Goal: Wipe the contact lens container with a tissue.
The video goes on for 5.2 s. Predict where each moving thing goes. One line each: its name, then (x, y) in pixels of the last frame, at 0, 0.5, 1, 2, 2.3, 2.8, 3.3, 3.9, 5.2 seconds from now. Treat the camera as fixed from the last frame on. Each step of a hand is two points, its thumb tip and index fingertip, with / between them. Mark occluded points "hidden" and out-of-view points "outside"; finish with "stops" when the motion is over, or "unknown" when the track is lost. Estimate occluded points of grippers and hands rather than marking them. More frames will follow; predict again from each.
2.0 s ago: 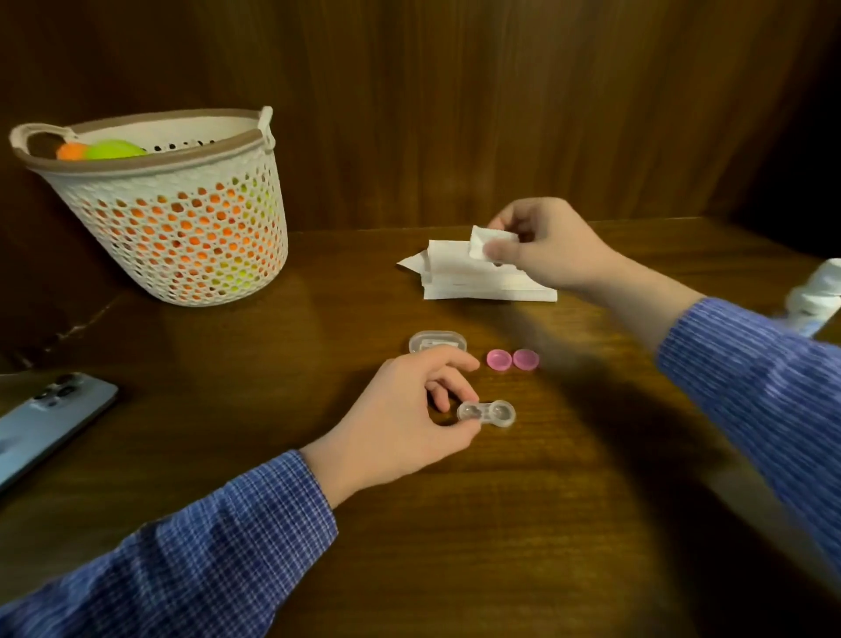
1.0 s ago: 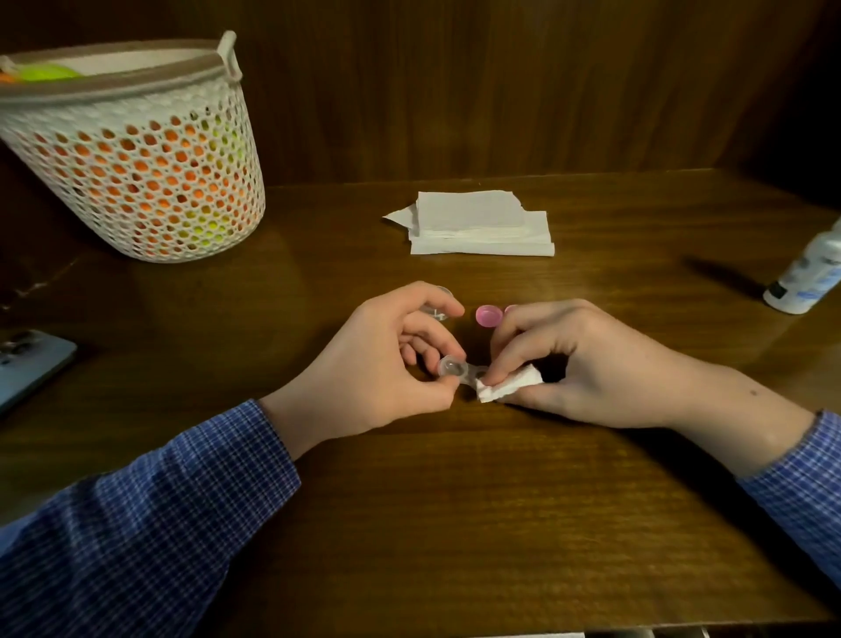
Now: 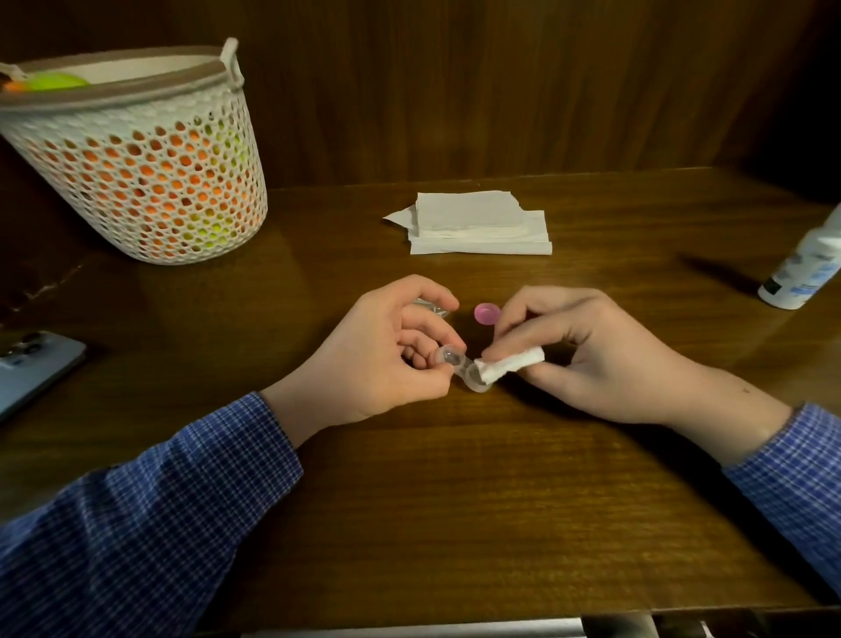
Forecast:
small folded white tissue: (510, 363) (498, 395) (495, 393) (513, 336) (517, 322) (519, 323) (505, 360) (493, 366) (494, 342)
right hand: (504, 368)/(475, 357) (493, 396)/(458, 388) (487, 401)/(454, 394) (499, 352)/(500, 338) (506, 332)/(510, 318) (507, 337)/(509, 320) (493, 370)/(474, 359) (471, 383)/(457, 378) (459, 367)/(469, 358)

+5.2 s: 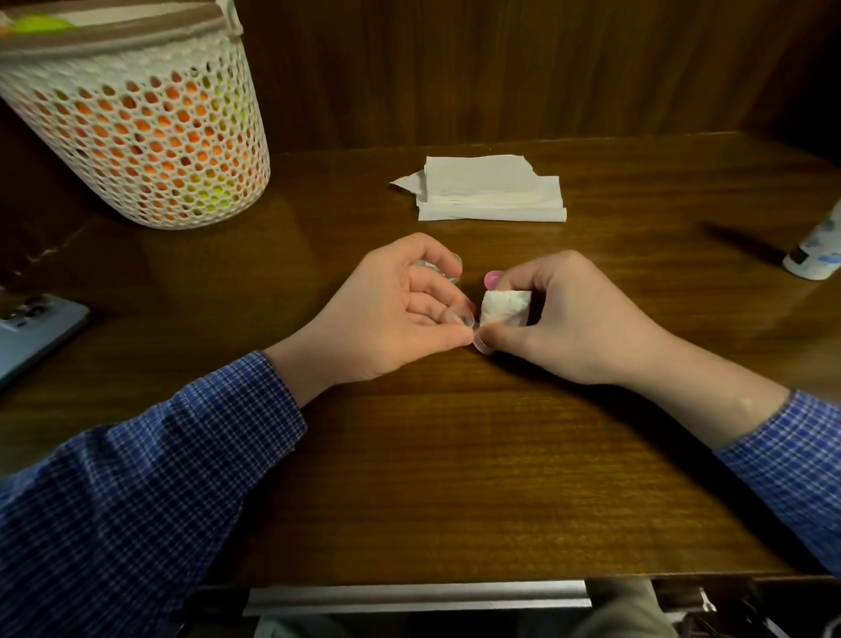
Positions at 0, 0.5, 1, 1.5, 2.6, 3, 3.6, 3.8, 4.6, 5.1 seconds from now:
small folded white tissue: (505, 309) (510, 309) (510, 339) (501, 346) (501, 345) (498, 325) (514, 317) (511, 313) (530, 253) (512, 301)
clear two-well contact lens case: (470, 328) (475, 326) (469, 330) (467, 332) (467, 331) (465, 323) (474, 316) (475, 329) (460, 276) (467, 278)
left hand: (471, 338)/(466, 273) (467, 333)/(465, 267) (457, 334)/(467, 272) (461, 336)/(463, 277) (460, 336)/(455, 282) (465, 336)/(447, 286) (477, 291)/(503, 324) (478, 319)/(502, 312) (462, 266)/(474, 251) (466, 286)/(475, 258)
right hand: (468, 334)/(479, 325) (494, 319)/(479, 310) (495, 344)/(476, 330) (486, 358)/(457, 341) (477, 358)/(457, 350) (468, 342)/(469, 339) (493, 318)/(487, 314) (489, 320)/(470, 314) (515, 266)/(501, 262) (485, 313)/(469, 295)

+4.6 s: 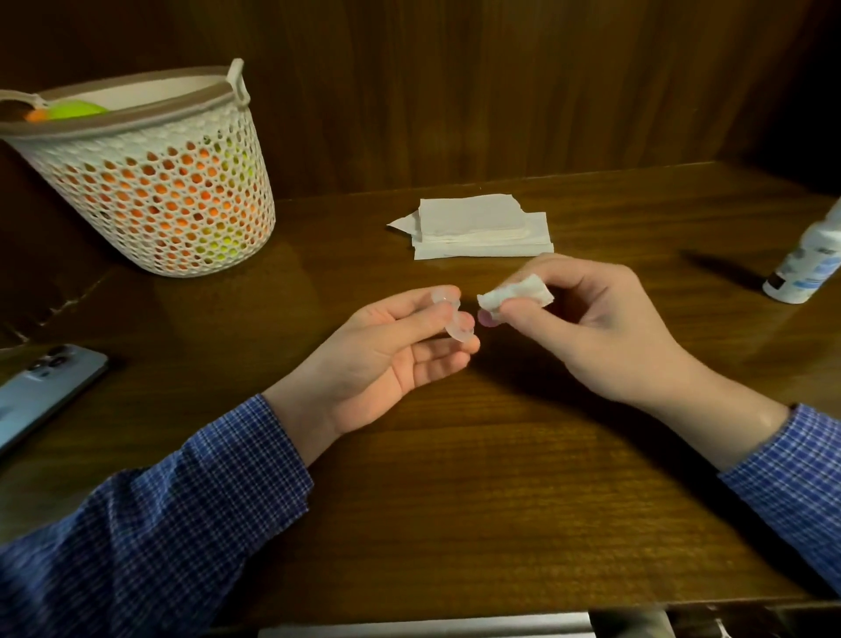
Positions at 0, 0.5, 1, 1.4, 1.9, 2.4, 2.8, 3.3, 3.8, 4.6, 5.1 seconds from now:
small folded white tissue: (515, 293) (501, 339) (501, 324) (497, 341) (503, 296) (503, 288) (503, 288) (498, 359) (508, 306) (503, 321) (503, 319)
clear two-well contact lens case: (452, 316) (458, 317) (465, 317) (472, 310) (473, 313) (475, 315) (477, 321) (454, 367) (471, 311) (460, 312) (468, 321)
left hand: (452, 309)/(465, 291) (457, 326)/(466, 297) (464, 322)/(476, 305) (459, 334)/(479, 314) (476, 345)/(470, 273) (469, 319)/(464, 271) (469, 322)/(464, 278) (465, 345)/(492, 354) (460, 326)/(483, 319) (458, 313)/(486, 319) (470, 330)/(490, 341)
right hand: (502, 306)/(489, 302) (475, 351)/(461, 335) (469, 340)/(467, 345) (474, 350)/(459, 339) (477, 323)/(465, 315) (480, 315)/(464, 326) (491, 316)/(468, 324) (491, 345)/(463, 345) (490, 327)/(485, 324) (488, 326)/(467, 314) (483, 333)/(478, 336)

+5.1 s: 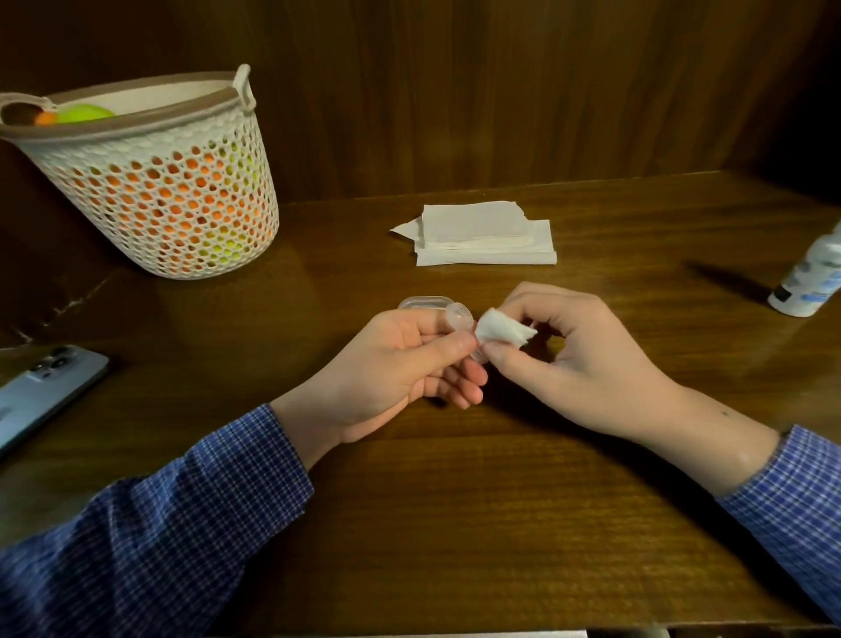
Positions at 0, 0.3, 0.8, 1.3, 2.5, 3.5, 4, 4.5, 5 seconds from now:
small folded white tissue: (503, 329) (513, 309) (506, 342) (505, 368) (508, 369) (514, 358) (510, 372) (511, 349) (537, 308)
clear two-well contact lens case: (468, 330) (465, 326) (468, 330) (465, 338) (464, 337) (469, 339) (469, 346) (471, 349) (410, 369)
left hand: (470, 339)/(490, 350) (462, 330)/(483, 348) (465, 331)/(488, 343) (465, 351)/(491, 349) (468, 354)/(485, 362) (473, 355)/(492, 357) (470, 363)/(490, 359) (471, 364)/(484, 361) (420, 377)/(426, 356)
right hand: (483, 342)/(477, 345) (491, 325)/(486, 326) (492, 338)/(476, 326) (485, 369)/(464, 363) (492, 376)/(469, 369) (495, 359)/(480, 350) (493, 378)/(473, 374) (500, 360)/(484, 374) (533, 319)/(514, 316)

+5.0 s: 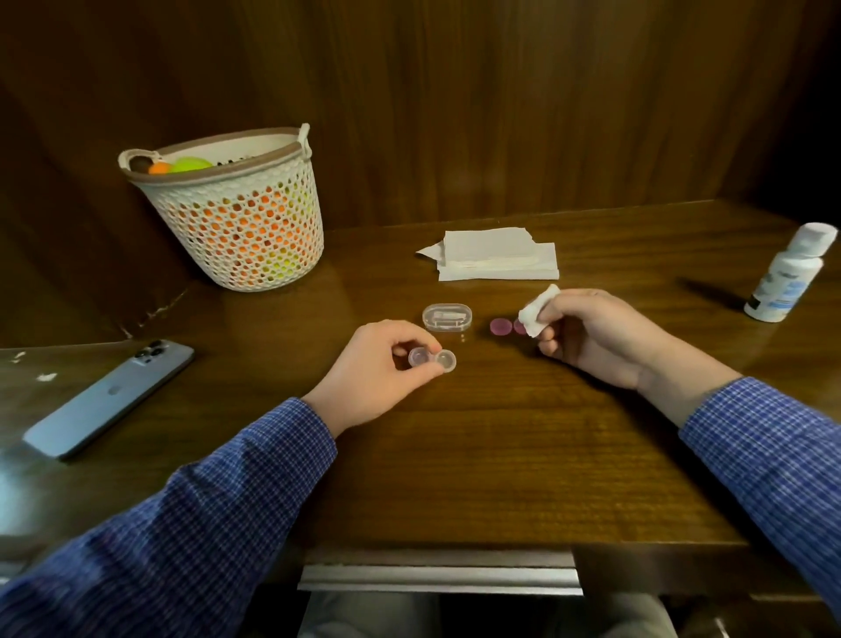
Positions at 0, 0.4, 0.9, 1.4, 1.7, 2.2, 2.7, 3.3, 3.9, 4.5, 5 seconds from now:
small folded white tissue: (536, 310) (541, 309) (549, 296) (583, 274) (571, 283) (513, 318) (510, 307) (513, 309) (514, 355) (521, 314) (517, 321)
clear two-well contact lens case: (432, 359) (433, 358) (416, 350) hidden hidden hidden hidden hidden hidden hidden hidden
pink lens case cap: (520, 328) (520, 328) (520, 328) (524, 325) (523, 315) (479, 333) (480, 316) (486, 317) (490, 333) (493, 322) (491, 323)
left hand: (440, 365)/(445, 349) (432, 368)/(442, 327) (418, 352)/(426, 314) (533, 326)/(539, 283) (535, 317)/(537, 263) (483, 348)/(478, 284) (477, 325)/(483, 303) (475, 318)/(497, 307) (481, 335)/(509, 337) (486, 327)/(508, 327) (483, 332)/(507, 335)
right hand: (533, 319)/(518, 317) (536, 319)/(528, 314) (543, 301)/(538, 294) (582, 277)/(574, 273) (566, 284)/(559, 277) (501, 324)/(484, 322) (490, 320)/(480, 308) (489, 326)/(484, 316) (496, 348)/(487, 339) (495, 326)/(494, 332) (488, 333)/(487, 330)

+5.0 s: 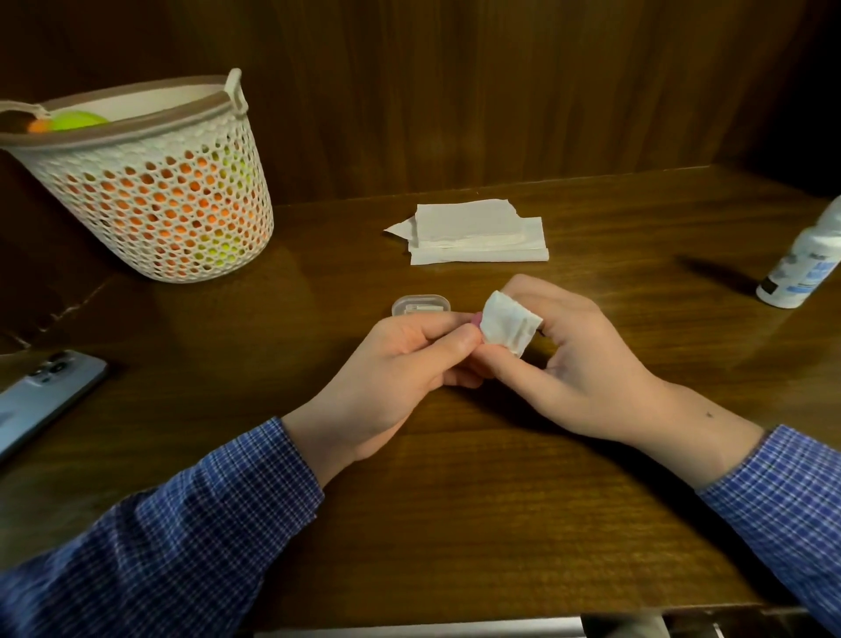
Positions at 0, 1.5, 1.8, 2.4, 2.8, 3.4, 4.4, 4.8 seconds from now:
small folded white tissue: (509, 324) (507, 325) (508, 317) (550, 276) (529, 284) (515, 333) (596, 238) (596, 241)
pink lens case cap: (476, 322) (476, 323) (476, 326) (472, 320) (475, 326) (485, 335) (553, 329) (552, 331)
left hand: (465, 336)/(495, 337) (466, 333)/(489, 353) (471, 337)/(487, 339) (466, 320)/(497, 309) (468, 337)/(488, 314) (491, 354)/(500, 323) (563, 322)/(553, 300) (469, 321)/(470, 273)
right hand: (472, 340)/(471, 333) (468, 350)/(471, 344) (474, 339)/(476, 342) (507, 301)/(494, 319) (500, 303)/(504, 294) (501, 347)/(499, 359) (593, 242)/(582, 246) (576, 237)/(572, 234)

